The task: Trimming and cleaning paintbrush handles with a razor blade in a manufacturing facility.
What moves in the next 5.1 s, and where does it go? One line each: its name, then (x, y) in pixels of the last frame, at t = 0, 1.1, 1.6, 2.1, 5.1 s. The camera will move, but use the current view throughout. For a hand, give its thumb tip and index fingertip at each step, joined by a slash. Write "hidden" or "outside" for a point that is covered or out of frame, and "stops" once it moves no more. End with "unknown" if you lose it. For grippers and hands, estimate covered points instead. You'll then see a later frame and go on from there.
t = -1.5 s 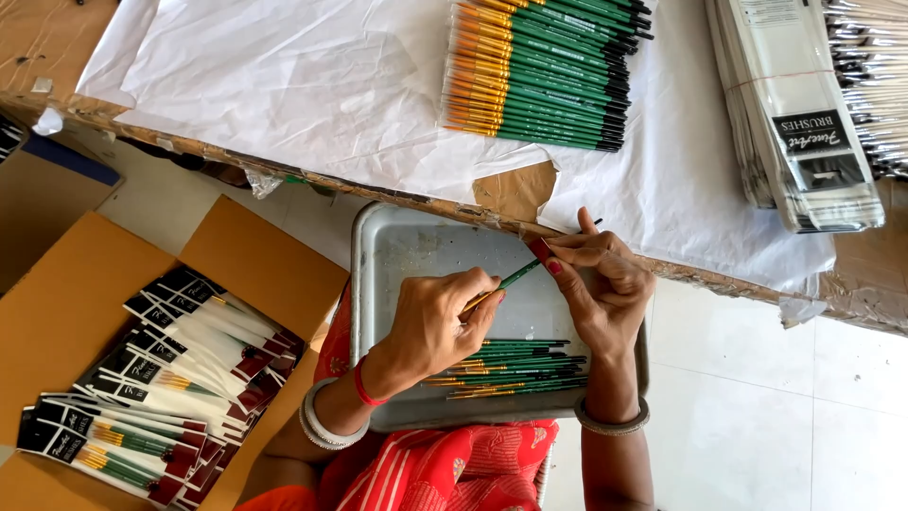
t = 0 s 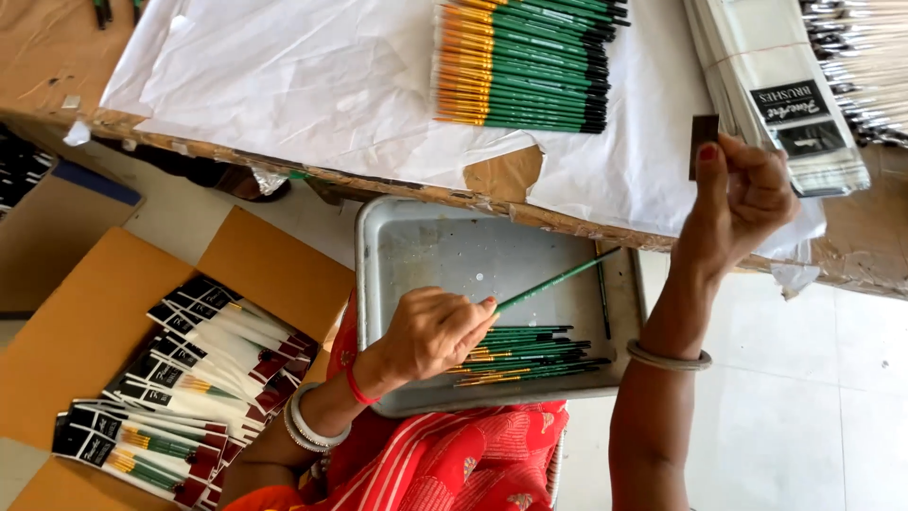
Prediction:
razor blade: (704, 145) (679, 133) (681, 163) (669, 165) (630, 139)
green paintbrush: (539, 288) (550, 282) (537, 240) (531, 315) hidden
left hand: (496, 317)/(482, 316) (485, 303)/(493, 298) (492, 271)/(487, 262) (499, 299)/(490, 275) (328, 212)/(332, 192)
right hand: (711, 145)/(717, 149) (681, 149)/(686, 146) (686, 163)/(692, 161) (675, 163)/(682, 156) (639, 143)/(642, 137)

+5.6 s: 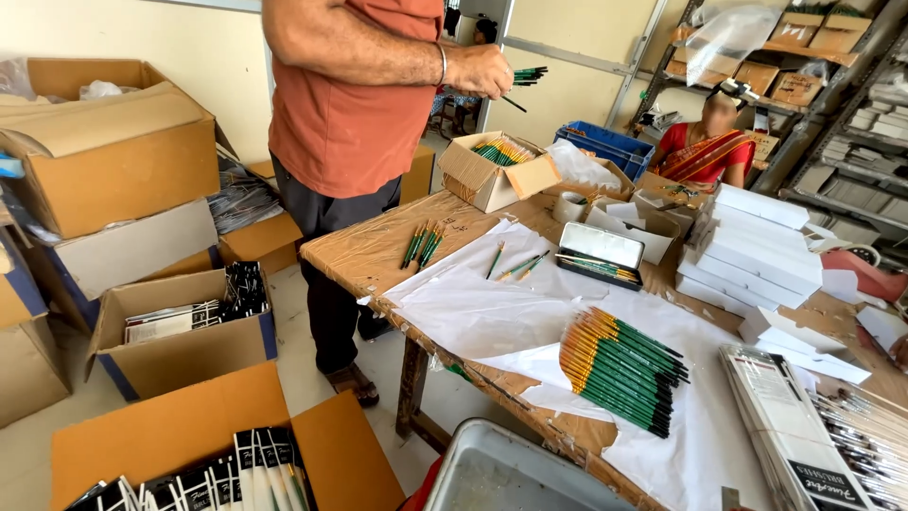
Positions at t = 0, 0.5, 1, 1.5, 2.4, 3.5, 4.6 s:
green paintbrush: hidden hidden hidden hidden (615, 412) (633, 502) outside

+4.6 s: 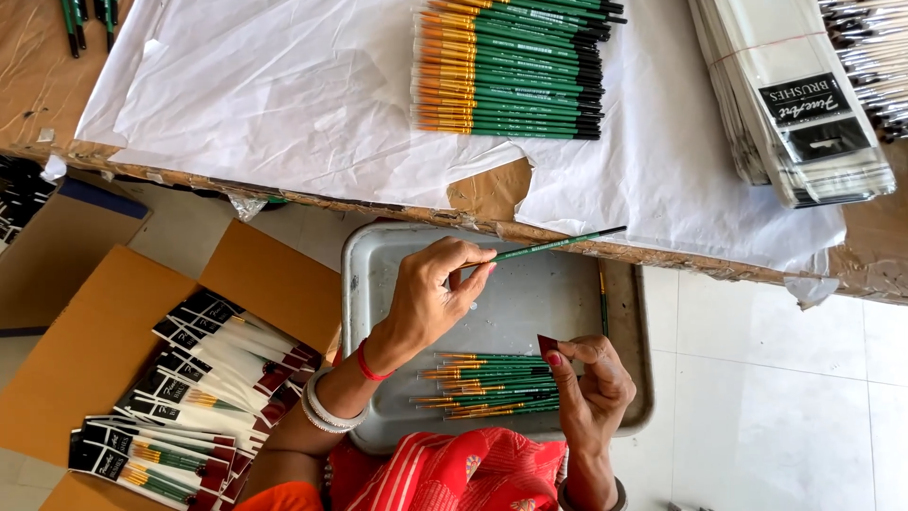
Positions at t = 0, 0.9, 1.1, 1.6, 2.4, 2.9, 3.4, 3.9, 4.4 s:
razor blade: (548, 348) (559, 232) (554, 233) (556, 237) (551, 240) (550, 232) (545, 238) (575, 230) (657, 192)
green paintbrush: (539, 247) (524, 259) (523, 259) (522, 263) (522, 267) (522, 266) (518, 268) (519, 269) (539, 323)
left hand: (492, 267)/(488, 255) (498, 288)/(489, 282) (499, 288)/(490, 282) (498, 292)/(487, 286) (499, 295)/(490, 289) (499, 297)/(488, 291) (498, 297)/(486, 293) (495, 298)/(483, 295) (502, 351)/(494, 350)
right hand: (551, 354)/(558, 347) (572, 236)/(571, 226) (566, 239)/(565, 228) (565, 239)/(566, 232) (559, 240)/(563, 239) (558, 239)/(560, 233) (554, 242)/(558, 239) (578, 234)/(582, 224) (674, 199)/(671, 197)

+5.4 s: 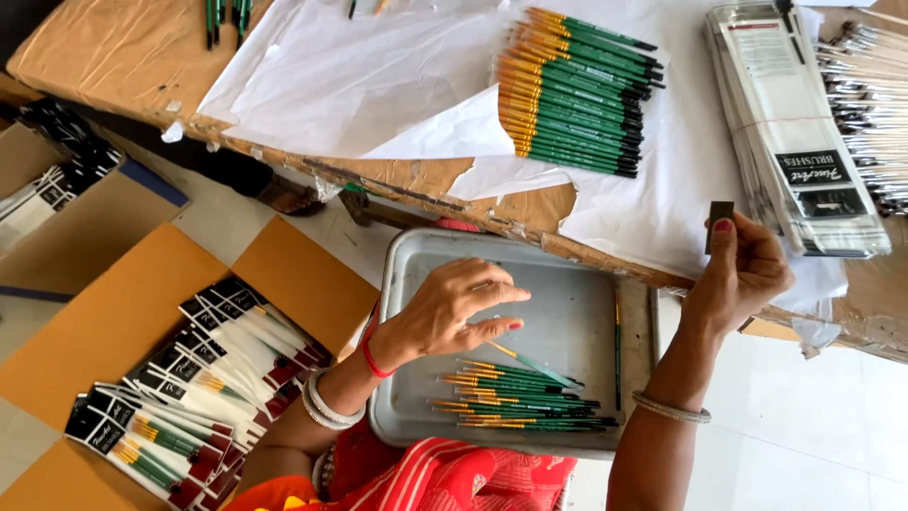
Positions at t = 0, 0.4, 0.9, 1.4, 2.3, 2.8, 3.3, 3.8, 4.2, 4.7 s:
razor blade: (719, 224) (711, 215) (709, 214) (714, 213) (654, 231) (568, 242) (564, 245) stops
green paintbrush: hidden (563, 151) (565, 155) (564, 150) (576, 240) (573, 246) stops
left hand: (517, 328)/(520, 296) (521, 147)/(525, 146) (515, 141)/(519, 140) (522, 141)/(518, 148) (544, 270)/(541, 268) (542, 269)/(536, 278) stops
right hand: (727, 216)/(733, 214) (718, 212)/(722, 205) (714, 212)/(722, 206) (719, 214)/(727, 206) (668, 234)/(668, 232) (578, 247)/(579, 241) (571, 250)/(575, 245) stops

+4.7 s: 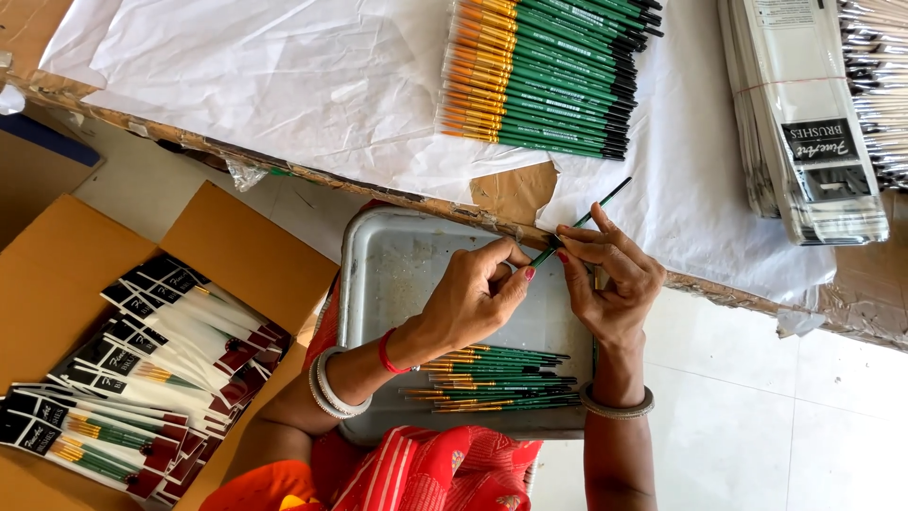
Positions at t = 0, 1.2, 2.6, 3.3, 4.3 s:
razor blade: (553, 243) (552, 240) (585, 241) (730, 193) (728, 195)
green paintbrush: (559, 243) (557, 244) (559, 247) (548, 282) (549, 330)
left hand: (529, 276)/(523, 279) (528, 280)/(523, 279) (526, 286)/(518, 283) (500, 318)/(494, 310) (488, 131)/(493, 132)
right hand: (562, 245)/(566, 245) (562, 244)/(564, 244) (591, 243)/(594, 240) (737, 192)/(739, 191) (734, 189)/(742, 187)

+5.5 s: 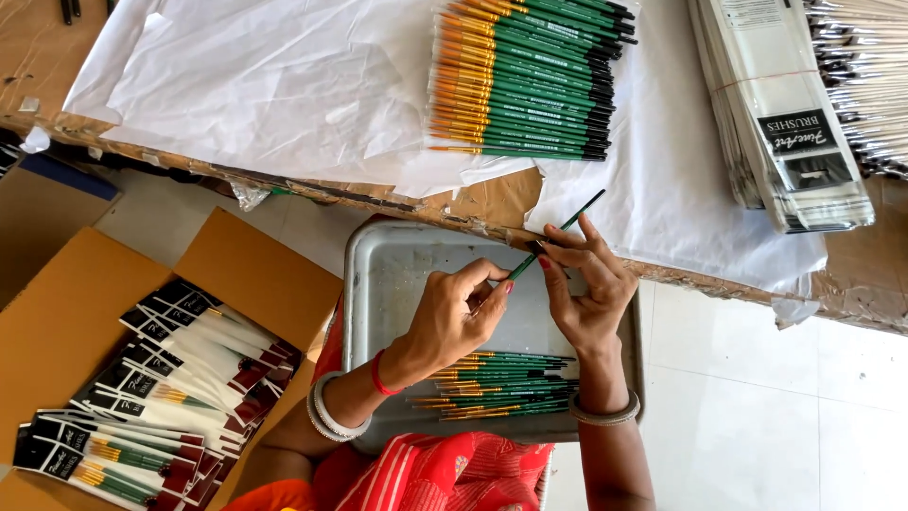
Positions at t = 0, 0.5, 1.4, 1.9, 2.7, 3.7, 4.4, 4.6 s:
razor blade: (536, 248) (530, 257) (533, 259) (529, 259) (539, 257) (534, 255) (608, 268) (546, 259)
green paintbrush: (538, 253) (534, 255) (530, 260) (529, 259) (530, 260) (530, 258) (532, 259) (530, 305)
left hand: (509, 288)/(504, 286) (509, 292)/(502, 286) (507, 296)/(496, 291) (507, 296)/(497, 289) (500, 296)/(496, 293) (505, 298)/(495, 293) (497, 291)/(489, 282) (518, 318)/(509, 312)
right hand: (544, 252)/(548, 249) (536, 259)/(538, 253) (539, 262)/(543, 260) (535, 262)/(540, 267) (547, 260)/(550, 260) (537, 261)/(542, 257) (614, 260)/(616, 254) (587, 249)/(585, 251)

